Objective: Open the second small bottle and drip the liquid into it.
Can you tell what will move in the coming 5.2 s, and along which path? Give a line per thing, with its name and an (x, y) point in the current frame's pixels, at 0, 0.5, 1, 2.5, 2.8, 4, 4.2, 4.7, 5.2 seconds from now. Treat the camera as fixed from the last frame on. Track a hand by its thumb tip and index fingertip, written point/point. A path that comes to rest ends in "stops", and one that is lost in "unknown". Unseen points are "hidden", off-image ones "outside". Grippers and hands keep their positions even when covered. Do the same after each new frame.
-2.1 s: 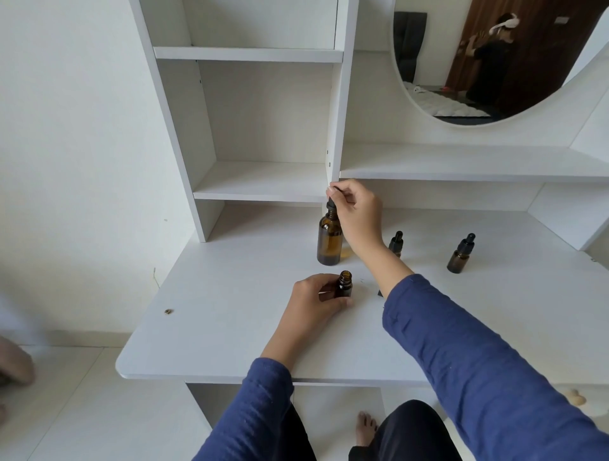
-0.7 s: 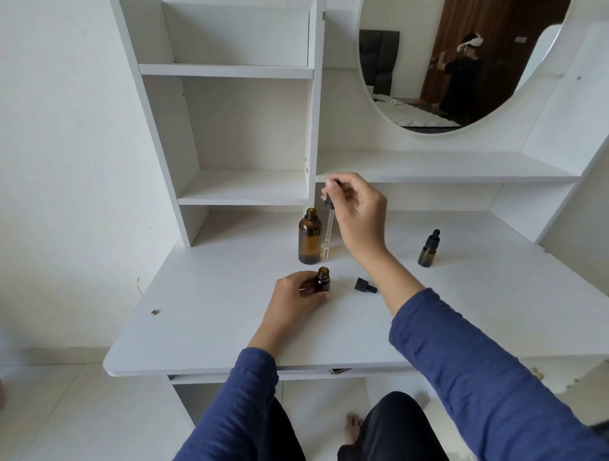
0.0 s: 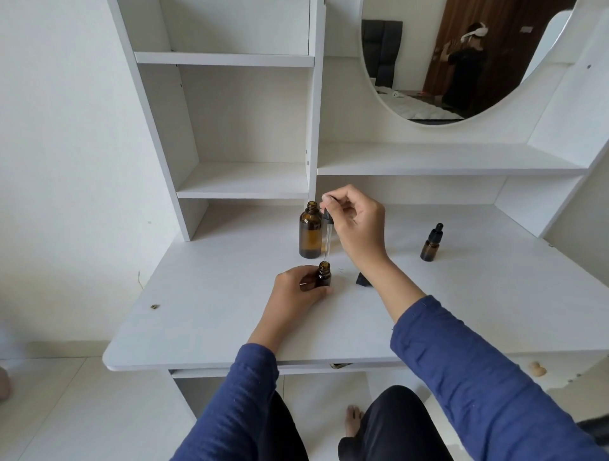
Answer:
large black-capped glass dropper: (328, 220) (331, 158) (315, 174) (308, 207) (310, 192) (330, 216) (328, 219) (330, 170) (318, 171)
right hand: (330, 198)/(326, 205) (340, 137)/(337, 134) (319, 156)/(315, 155) (307, 193)/(307, 189) (310, 178)/(308, 175) (329, 194)/(325, 195) (328, 198)/(325, 205) (337, 149)/(334, 149) (322, 155)/(322, 153)

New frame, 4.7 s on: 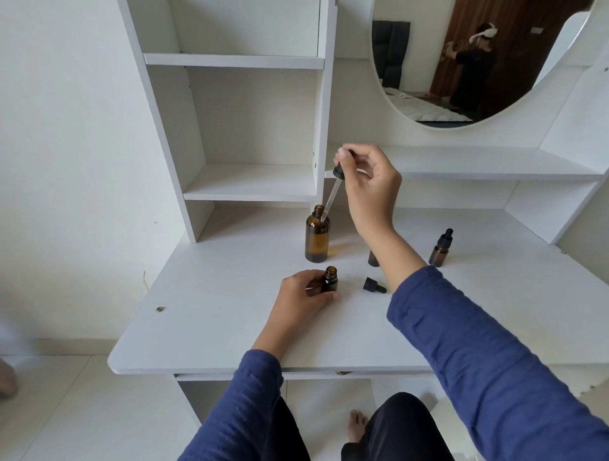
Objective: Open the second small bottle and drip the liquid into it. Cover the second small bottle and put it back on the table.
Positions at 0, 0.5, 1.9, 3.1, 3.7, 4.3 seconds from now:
large black-capped glass dropper: (340, 174) (327, 175) (320, 208) stops
small black dropper cap: (372, 285) (372, 285) (375, 284) (332, 269) stops
right hand: (346, 153)/(343, 153) (331, 158)/(331, 156) (361, 285)/(366, 271) (335, 264)/(331, 248) (330, 269)/(335, 251) (326, 270)/(331, 257)

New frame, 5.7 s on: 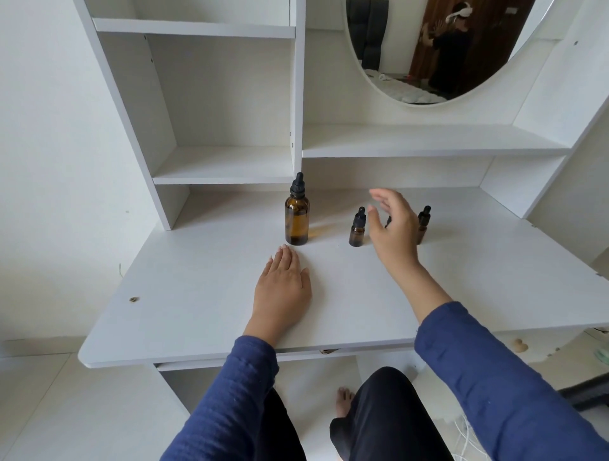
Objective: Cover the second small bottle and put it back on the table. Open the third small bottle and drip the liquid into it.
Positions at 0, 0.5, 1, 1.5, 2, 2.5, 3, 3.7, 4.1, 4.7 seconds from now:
small amber glass bottle: (356, 237) (350, 248) (305, 266) (306, 263) (306, 263) (307, 260) stops
small black dropper cap: (360, 219) (355, 227) (310, 245) (308, 246) (307, 246) (339, 221) (354, 244) stops
left hand: (304, 265)/(291, 241) (300, 270)/(296, 252) (312, 269)/(311, 256) stops
right hand: (373, 207)/(372, 192) (352, 227)/(350, 218) (304, 245)/(305, 234) (309, 247)/(300, 232) (306, 240)/(305, 226) (349, 209)/(347, 204) (362, 245)/(365, 241) (354, 228)/(354, 220) (296, 174)/(298, 171) (296, 174)/(296, 177)

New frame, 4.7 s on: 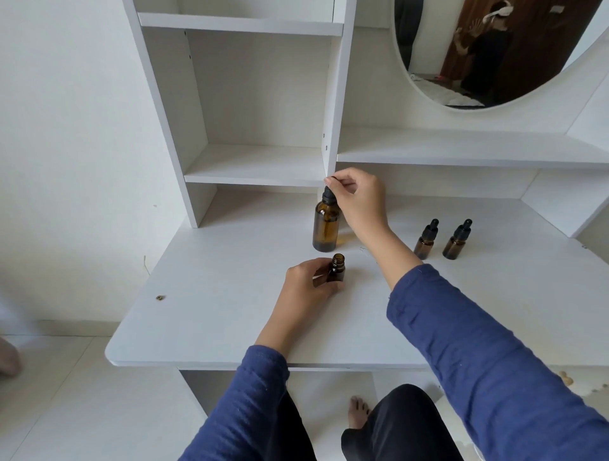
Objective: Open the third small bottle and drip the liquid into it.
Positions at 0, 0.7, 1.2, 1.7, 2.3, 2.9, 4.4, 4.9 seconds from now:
large black-capped glass dropper: (329, 195) (344, 143) (355, 188) (346, 210) (357, 149) (336, 163) (328, 195) (331, 177)
right hand: (330, 178)/(330, 182) (350, 124)/(347, 118) (359, 165)/(353, 161) (347, 191)/(344, 192) (365, 128)/(363, 124) (341, 148)/(339, 142) (327, 183)/(327, 176) (331, 167)/(331, 158)

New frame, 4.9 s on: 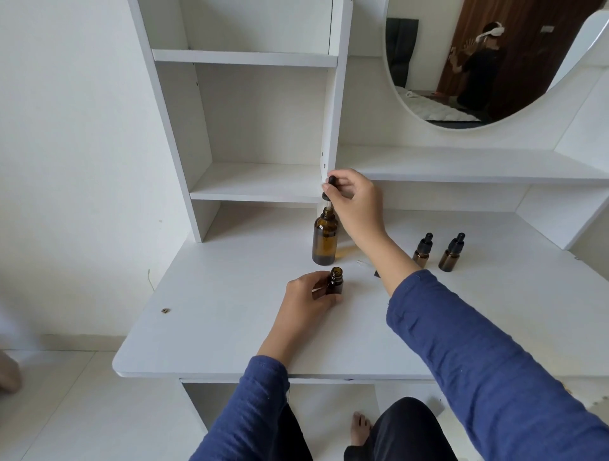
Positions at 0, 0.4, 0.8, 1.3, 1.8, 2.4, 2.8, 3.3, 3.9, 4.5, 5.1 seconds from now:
large black-capped glass dropper: (328, 194) (345, 161) (351, 210) (344, 230) (352, 167) (328, 193) (326, 210) (326, 211) (347, 161) (352, 218) (347, 209)
right hand: (328, 185)/(328, 176) (353, 143)/(350, 134) (352, 191)/(348, 184) (343, 212)/(340, 212) (359, 150)/(358, 144) (333, 181)/(329, 174) (328, 198)/(326, 197) (326, 198)/(326, 191) (357, 144)/(353, 137) (353, 199)/(349, 193) (348, 190)/(347, 188)

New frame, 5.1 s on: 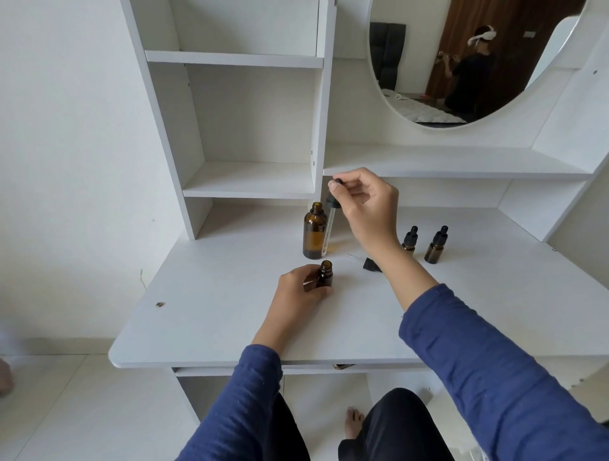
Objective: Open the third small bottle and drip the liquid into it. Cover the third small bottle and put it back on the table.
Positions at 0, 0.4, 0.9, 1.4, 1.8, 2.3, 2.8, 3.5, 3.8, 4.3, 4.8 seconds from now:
large black-capped glass dropper: (334, 202) (336, 154) (319, 182) (316, 203) stops
small black dropper cap: (371, 265) (371, 265) (371, 265) (371, 265) (371, 265) (368, 245) (344, 242) (327, 261) stops
right hand: (335, 184)/(334, 183) (343, 138)/(344, 132) (323, 168)/(321, 161) (322, 192)/(320, 183) (361, 254)/(365, 240) (364, 245)/(365, 241) (337, 244)/(336, 239) (327, 250)/(326, 242) (333, 264)/(333, 255) (320, 263)/(322, 245) (319, 264)/(324, 258)

